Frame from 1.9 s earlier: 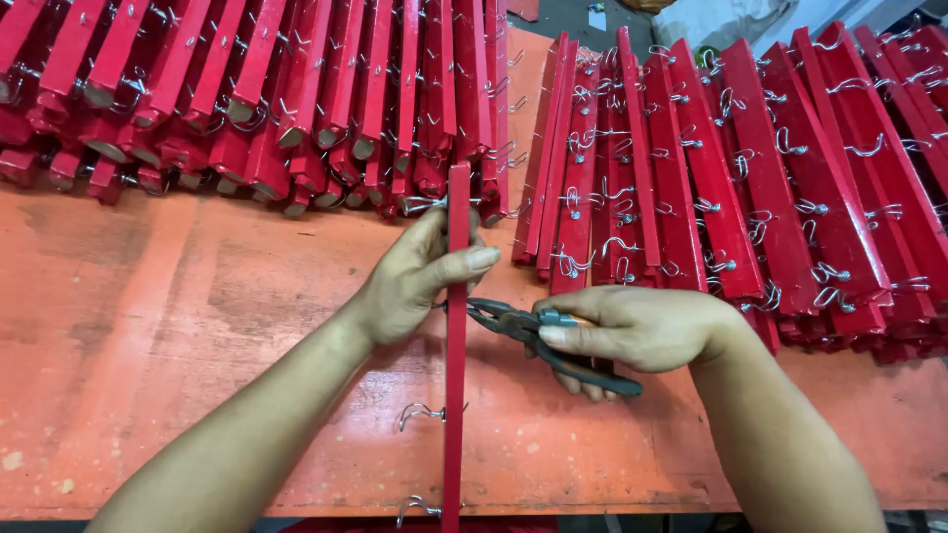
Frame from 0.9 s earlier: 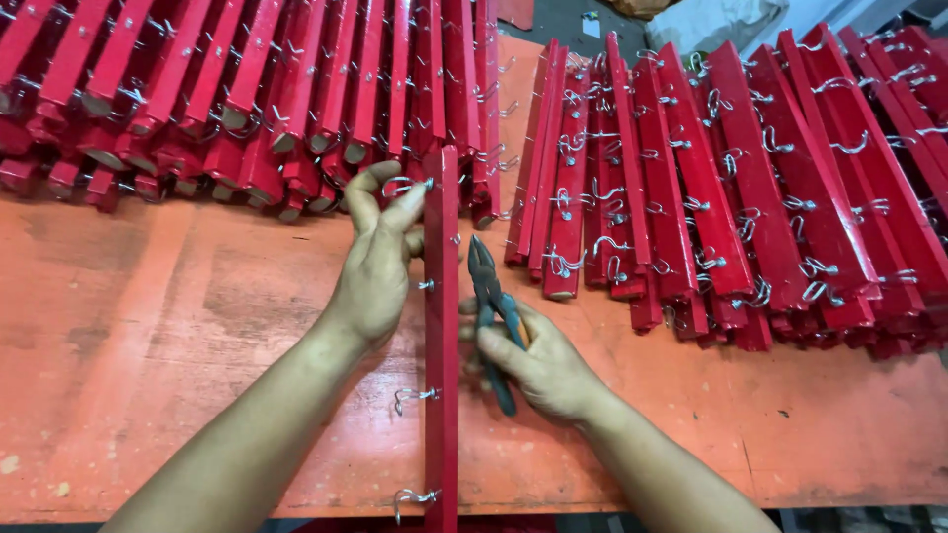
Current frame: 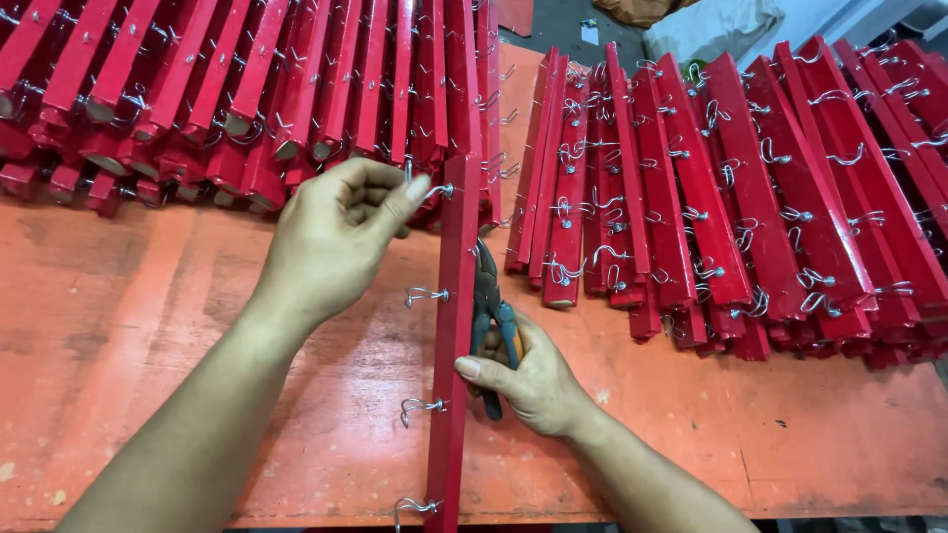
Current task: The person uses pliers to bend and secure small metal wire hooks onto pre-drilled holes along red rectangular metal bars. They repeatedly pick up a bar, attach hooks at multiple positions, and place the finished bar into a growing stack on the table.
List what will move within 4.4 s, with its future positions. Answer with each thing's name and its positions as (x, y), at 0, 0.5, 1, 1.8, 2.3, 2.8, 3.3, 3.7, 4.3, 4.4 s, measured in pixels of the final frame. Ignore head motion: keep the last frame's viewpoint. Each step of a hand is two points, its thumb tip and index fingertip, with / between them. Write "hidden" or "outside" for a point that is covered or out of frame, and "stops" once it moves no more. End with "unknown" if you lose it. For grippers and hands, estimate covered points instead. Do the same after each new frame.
red bar with wire hooks: (452, 352) (451, 356) (455, 362) (440, 365) (435, 372) (457, 384) (442, 382) (420, 373) (417, 360) (414, 356)
pliers with teal and orange handles: (492, 314) (490, 283) (513, 192) (497, 182) (550, 264) (557, 274) (550, 272) (473, 314) (470, 300) (469, 310)
left hand: (419, 186)/(410, 182) (417, 191)/(431, 173) (428, 209)/(439, 188) (420, 82)/(463, 166) (458, 153)/(450, 192) (490, 179)/(481, 212) (472, 173)/(469, 204) (430, 158)/(434, 195) (349, 100)/(415, 145) (349, 111)/(411, 147)
right hand: (457, 363)/(465, 323) (483, 292)/(477, 305) (476, 185)/(471, 181) (460, 190)/(461, 193) (561, 264)/(530, 273) (569, 274)/(537, 292) (552, 259)/(547, 296) (488, 294)/(459, 339) (479, 323)/(468, 323) (473, 333)/(469, 326)

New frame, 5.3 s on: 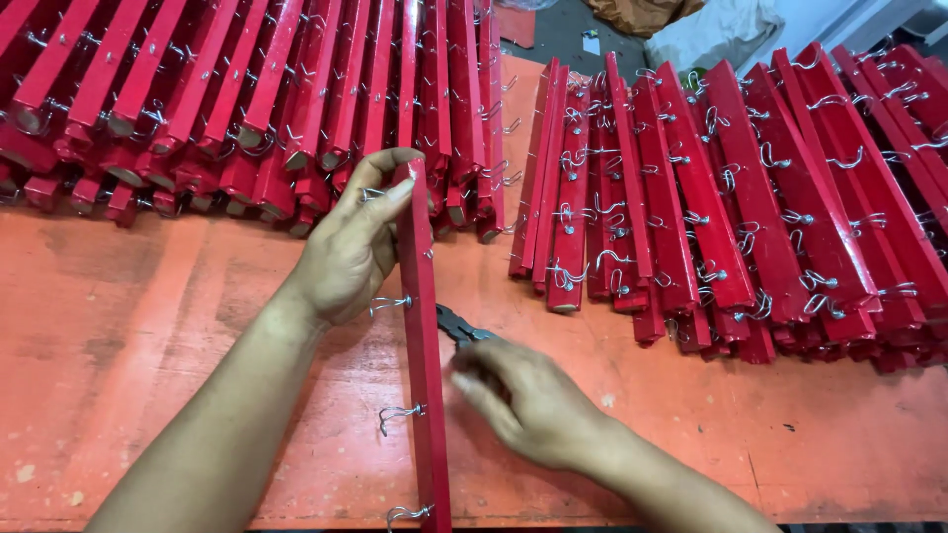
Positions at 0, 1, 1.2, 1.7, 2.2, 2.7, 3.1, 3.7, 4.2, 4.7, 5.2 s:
red bar with wire hooks: (424, 352) (444, 257) (467, 179) (471, 40) (448, 24) (391, 65) (392, 77) (398, 89) (394, 88) (400, 92) (402, 97)
pliers with teal and orange handles: (468, 336) (475, 307) stops
left hand: (404, 188)/(415, 158) (361, 168)/(353, 120) (429, 183)/(420, 142) (456, 134)/(456, 124) (405, 91)/(405, 77) (373, 66)/(393, 84) (380, 77)/(398, 95) (382, 80)/(396, 98) (377, 77)/(388, 94) (384, 84)/(395, 100) (388, 89)/(401, 106)
right hand: (457, 380)/(455, 373) (457, 338)/(480, 345) (480, 227)/(505, 245) (483, 62)/(502, 98) (474, 55)/(469, 75) (444, 181)/(437, 185) (440, 221)/(428, 216) (423, 237)/(419, 258) (433, 243)/(423, 248) (434, 237)/(422, 258) (427, 239)/(423, 272)

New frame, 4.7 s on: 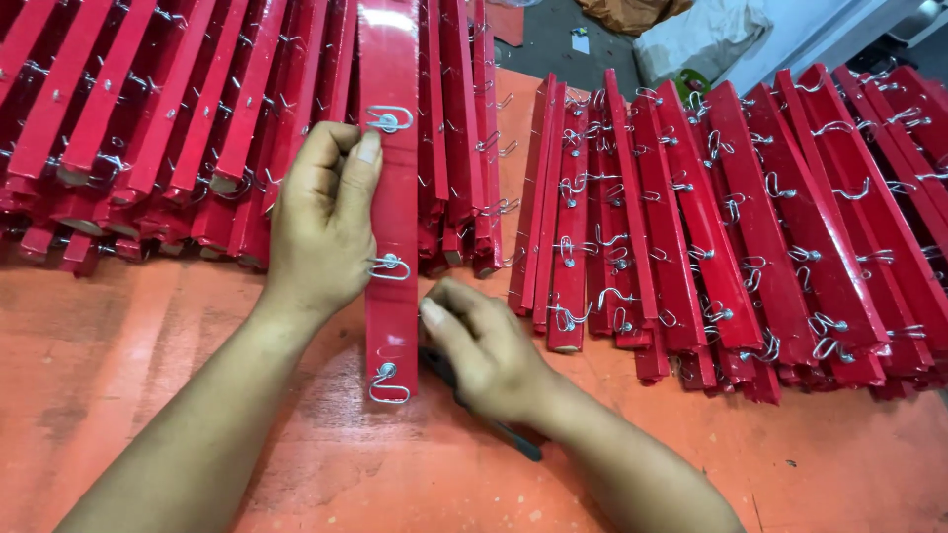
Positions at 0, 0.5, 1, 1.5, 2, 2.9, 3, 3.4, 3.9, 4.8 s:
left hand: (373, 143)/(386, 158) (378, 146)/(393, 162) (378, 148)/(395, 167) (364, 139)/(382, 159) (379, 150)/(394, 164) (375, 143)/(390, 164) (374, 142)/(387, 162) (372, 144)/(384, 163) (388, 155)/(403, 178) (368, 147)/(382, 170)
right hand: (430, 304)/(417, 321) (422, 304)/(418, 340) (413, 329)/(412, 335) (417, 330)/(411, 315) (422, 314)/(416, 346) (425, 311)/(415, 336) (426, 305)/(419, 336) (427, 306)/(427, 334) (436, 331)/(425, 333) (432, 325)/(426, 315)

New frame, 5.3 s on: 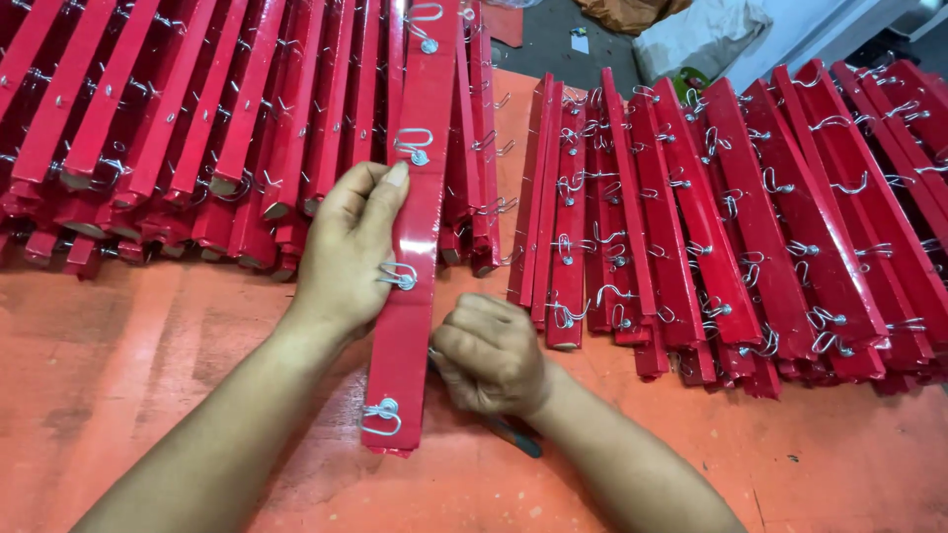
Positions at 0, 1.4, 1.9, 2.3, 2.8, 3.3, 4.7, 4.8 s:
red bar with wire hooks: (418, 175) (458, 207) (404, 275) (461, 323) (466, 333) (475, 332) stops
left hand: (401, 179)/(415, 202) (421, 185)/(430, 208) (392, 161)/(398, 186) (475, 237)/(470, 259) (482, 253)/(482, 271) (490, 260)/(483, 274) stops
right hand: (437, 352)/(435, 352) (449, 296)/(456, 298) (423, 331)/(427, 343) (547, 209)/(553, 188) (544, 216)/(549, 205) (560, 212)/(543, 230) (550, 207)/(549, 250) (559, 202)/(542, 245)

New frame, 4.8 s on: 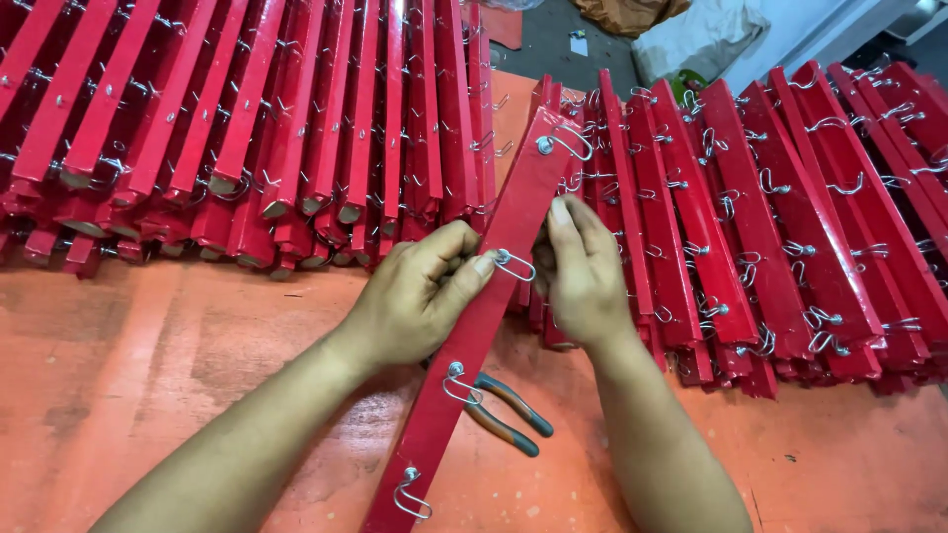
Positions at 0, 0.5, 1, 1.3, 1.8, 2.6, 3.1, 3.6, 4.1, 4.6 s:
left hand: (486, 259)/(479, 274) (486, 259)/(480, 272) (479, 251)/(478, 271) (490, 263)/(481, 275) (482, 255)/(481, 279) (473, 255)/(468, 260) (466, 249)/(465, 267) (475, 253)/(474, 277) (480, 253)/(478, 271) (487, 254)/(492, 280)
right hand: (553, 200)/(537, 243) (553, 204)/(533, 225) (540, 206)/(523, 229) (546, 215)/(546, 239) (551, 219)/(538, 240) (527, 193)/(522, 221) (540, 224)/(534, 211) (554, 215)/(541, 235) (543, 205)/(528, 234) (549, 229)/(545, 220)

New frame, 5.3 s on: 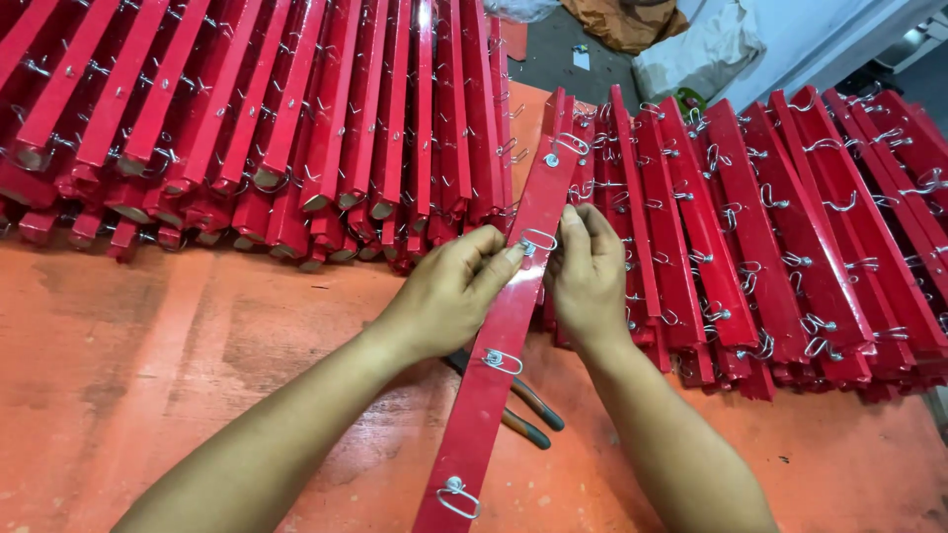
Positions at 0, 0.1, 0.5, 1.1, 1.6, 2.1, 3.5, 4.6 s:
red bar with wire hooks: (502, 329) (503, 328) (500, 321) (500, 325) (498, 327) (505, 336) (429, 275) (461, 332)
red bar with wire hooks: (477, 96) (477, 96) (477, 96) (477, 96) (477, 96) (477, 96) (469, 88) (337, 288)
left hand: (515, 255)/(511, 274) (515, 254)/(510, 272) (515, 248)/(514, 266) (516, 251)/(513, 264) (515, 253)/(515, 270) (520, 264)/(520, 288) (408, 153)/(429, 184) (488, 221)/(475, 255)
right hand: (565, 205)/(553, 236) (562, 200)/(551, 231) (562, 205)/(546, 234) (567, 198)/(548, 222) (576, 213)/(565, 212) (582, 233)/(571, 244) (479, 153)/(496, 161) (515, 413)/(528, 395)

